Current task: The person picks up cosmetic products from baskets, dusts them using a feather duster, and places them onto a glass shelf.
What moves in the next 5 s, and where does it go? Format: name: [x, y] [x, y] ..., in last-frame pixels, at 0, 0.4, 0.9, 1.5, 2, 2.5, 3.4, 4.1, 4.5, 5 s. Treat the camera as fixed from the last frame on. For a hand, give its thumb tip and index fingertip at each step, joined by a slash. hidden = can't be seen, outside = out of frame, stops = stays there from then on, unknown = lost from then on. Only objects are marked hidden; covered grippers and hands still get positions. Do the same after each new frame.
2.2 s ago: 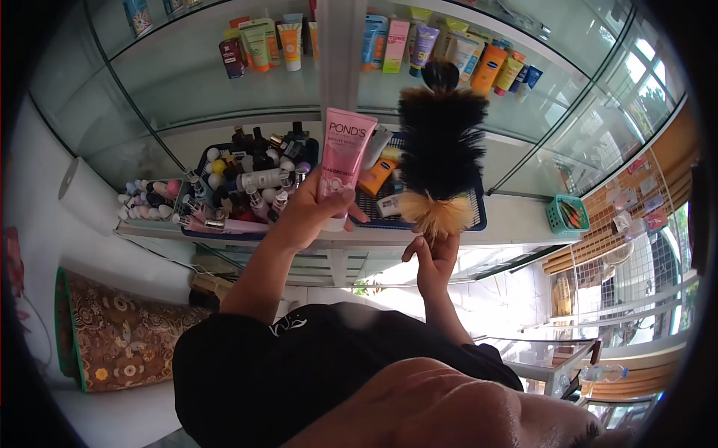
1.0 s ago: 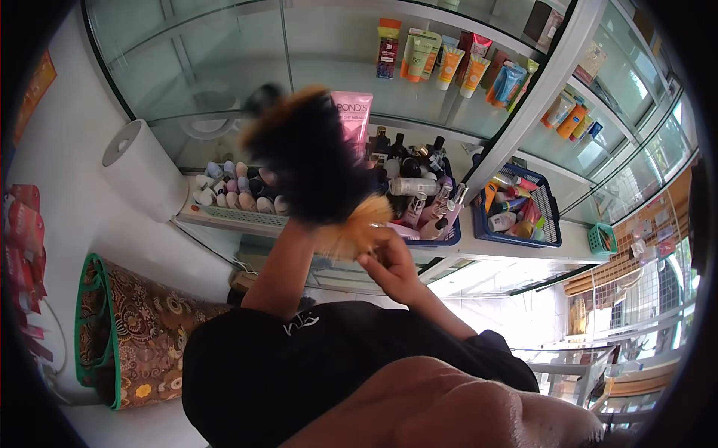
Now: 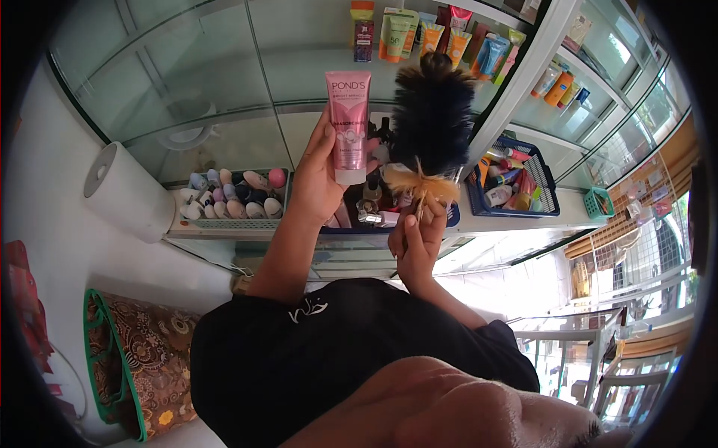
pink Pond's tube: [350, 127] [349, 124] hidden hidden [352, 118] [346, 129] [347, 112] [347, 145] [342, 154] [329, 166]
black and tan feather duster: [431, 129] [280, 217] [370, 142] [364, 131] [412, 111] [416, 114] [319, 155] [273, 224] [410, 134] [382, 144]
left hand: [329, 128]/[342, 106] [327, 123]/[340, 101] [332, 127]/[346, 108] [331, 122]/[346, 105] [332, 117]/[345, 98] [320, 130]/[337, 107] [310, 141]/[334, 115] [329, 148]/[346, 135] [323, 153]/[342, 136] [307, 163]/[325, 147]
right hand: [411, 220]/[424, 198] [360, 268]/[354, 247] [391, 242]/[395, 213] [393, 232]/[394, 201] [415, 202]/[422, 174] [414, 205]/[422, 178] [369, 253]/[371, 225] [360, 273]/[354, 251] [403, 236]/[411, 215] [392, 250]/[401, 224]

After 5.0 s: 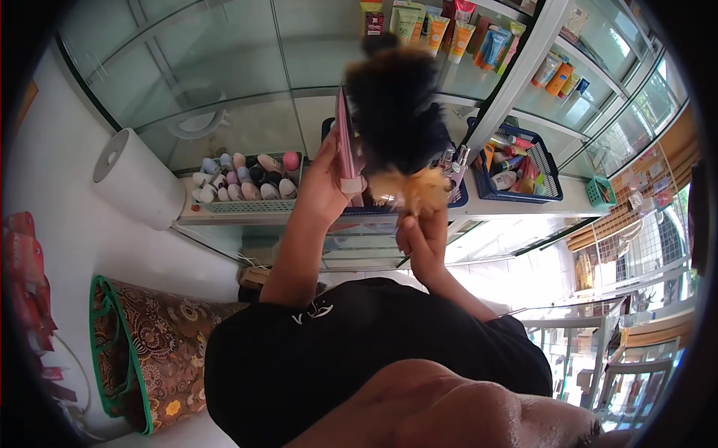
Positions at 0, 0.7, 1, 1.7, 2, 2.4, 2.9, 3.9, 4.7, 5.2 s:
pink Pond's tube: [348, 141] [353, 135] [347, 125] [336, 120] [341, 122] [349, 126] [365, 93] hidden [385, 142] [392, 151]
black and tan feather duster: [398, 121] [442, 113] [278, 199] [386, 103] [337, 126] [410, 99] [347, 127] [361, 131] [336, 205] [446, 125]
left hand: [327, 138]/[344, 125] [339, 130]/[354, 129] [335, 120]/[352, 112] [323, 113]/[355, 103] [316, 105]/[359, 95] [328, 112]/[360, 115] [322, 122]/[349, 118] [341, 130]/[355, 128] [368, 153]/[366, 127] [387, 168]/[388, 135]
right hand: [409, 220]/[417, 196] [420, 204]/[431, 181] [365, 246]/[358, 219] [405, 194]/[410, 168] [386, 217]/[385, 190] [417, 189]/[423, 165] [390, 215]/[390, 189] [392, 225]/[394, 199] [430, 254]/[420, 228] [475, 222]/[474, 191]

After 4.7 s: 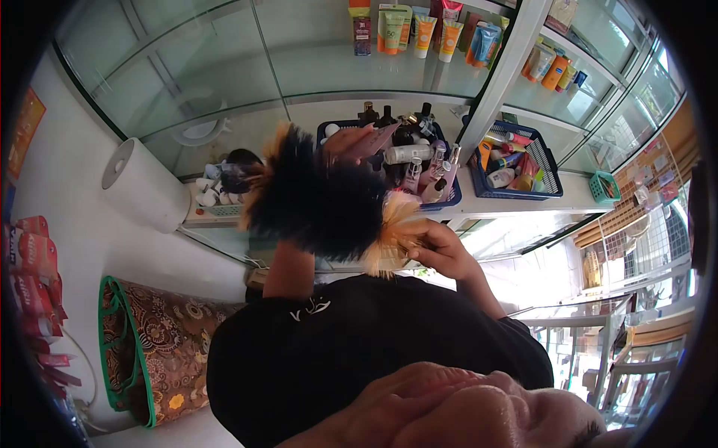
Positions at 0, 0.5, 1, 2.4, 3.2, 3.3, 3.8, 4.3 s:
pink Pond's tube: [370, 144] [374, 153] [380, 141] [375, 163] [375, 174] [375, 175] [371, 169] [366, 163]
black and tan feather duster: [320, 206] [426, 124] [360, 200] [444, 134] [396, 170] [427, 147] [400, 165] [341, 249]
left hand: [353, 156]/[351, 131] [369, 169]/[370, 138] [357, 173]/[357, 148] [365, 183]/[366, 153] [356, 190]/[358, 165] [368, 191]/[370, 159] [361, 187]/[359, 156] [351, 163]/[367, 144]
right hand: [412, 251]/[401, 226] [458, 220]/[457, 189] [447, 240]/[437, 220] [463, 222]/[460, 197] [449, 248]/[447, 224] [455, 234]/[455, 210] [452, 242]/[447, 221] [423, 277]/[413, 259]

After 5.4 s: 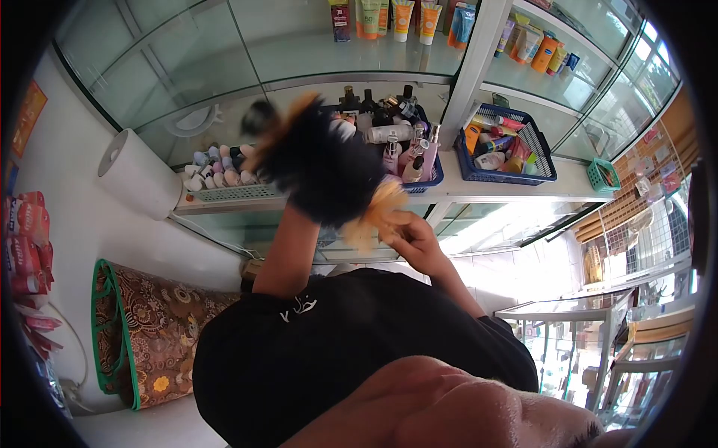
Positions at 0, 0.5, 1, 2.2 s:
pink Pond's tube: hidden [335, 126] [317, 49] [311, 2]
black and tan feather duster: [325, 170] [402, 120] [445, 127] [498, 123]
left hand: [325, 127]/[330, 115] [305, 121]/[333, 113] [315, 36]/[308, 41] [325, 13]/[301, 4]
right hand: [389, 237]/[386, 213] [418, 213]/[423, 192] [460, 210]/[464, 194] [484, 193]/[493, 182]

